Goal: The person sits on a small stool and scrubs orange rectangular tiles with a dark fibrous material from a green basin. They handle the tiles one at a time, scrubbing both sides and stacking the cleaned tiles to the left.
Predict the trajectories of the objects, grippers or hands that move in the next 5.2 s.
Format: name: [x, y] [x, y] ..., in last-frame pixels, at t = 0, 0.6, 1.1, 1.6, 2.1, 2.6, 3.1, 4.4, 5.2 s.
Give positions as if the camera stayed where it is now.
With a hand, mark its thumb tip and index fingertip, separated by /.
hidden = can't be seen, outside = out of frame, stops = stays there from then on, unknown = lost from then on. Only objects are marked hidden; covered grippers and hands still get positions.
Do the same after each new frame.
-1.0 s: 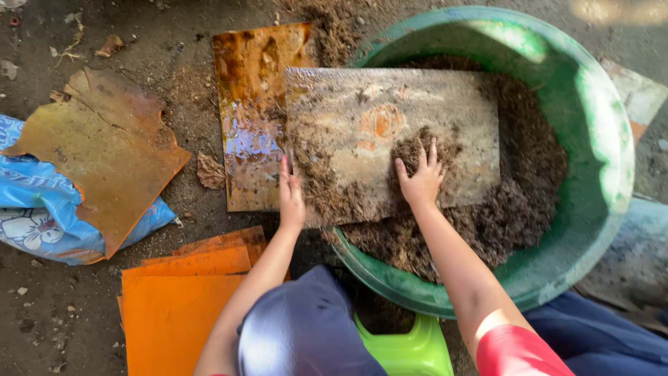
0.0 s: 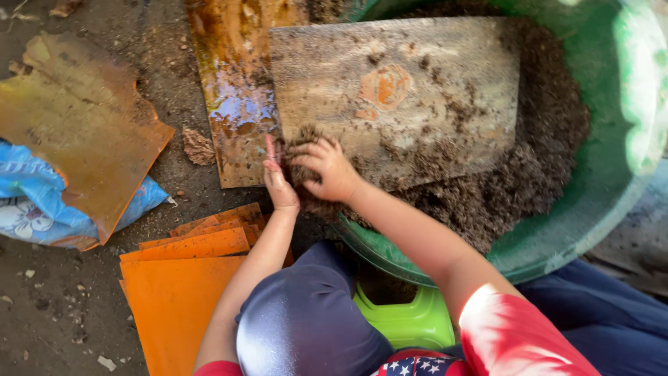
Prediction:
orange rectangular tile with a dirty grey-brown side: [395, 104] [385, 112] [374, 103] [364, 108] [355, 109] [353, 108] [363, 98] outside [332, 86]
handful of dark fibrous material: [305, 162] [481, 142] [311, 153] [499, 82] [375, 48] [501, 123] [382, 160] hidden hidden
left hand: [264, 160]/[268, 134] [269, 157]/[266, 133] [254, 161]/[254, 139] [267, 164]/[258, 146] [265, 162]/[248, 145] [261, 160]/[248, 146] [270, 138]/[256, 124] outside [203, 58]/[229, 29]
right hand: [309, 183]/[294, 161] [460, 145]/[472, 128] [311, 161]/[292, 138] [487, 73]/[499, 67] [385, 60]/[378, 40] [490, 121]/[503, 110] [371, 170]/[384, 144] [404, 218]/[426, 175] [415, 212]/[430, 180]

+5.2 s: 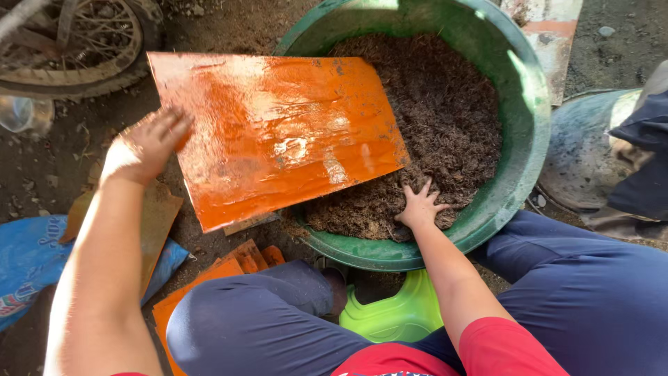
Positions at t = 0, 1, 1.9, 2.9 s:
orange rectangular tile with a dirty grey-brown side: [277, 133] [315, 151] [318, 150] [320, 152]
handful of dark fibrous material: hidden [286, 176] [353, 156] [386, 137]
left hand: [177, 141]/[190, 118] [223, 175]/[234, 172] [236, 184]/[244, 182] [234, 183]/[238, 183]
right hand: [401, 218]/[406, 186] [281, 194]/[293, 150] [346, 159]/[353, 141] [383, 148]/[378, 128]

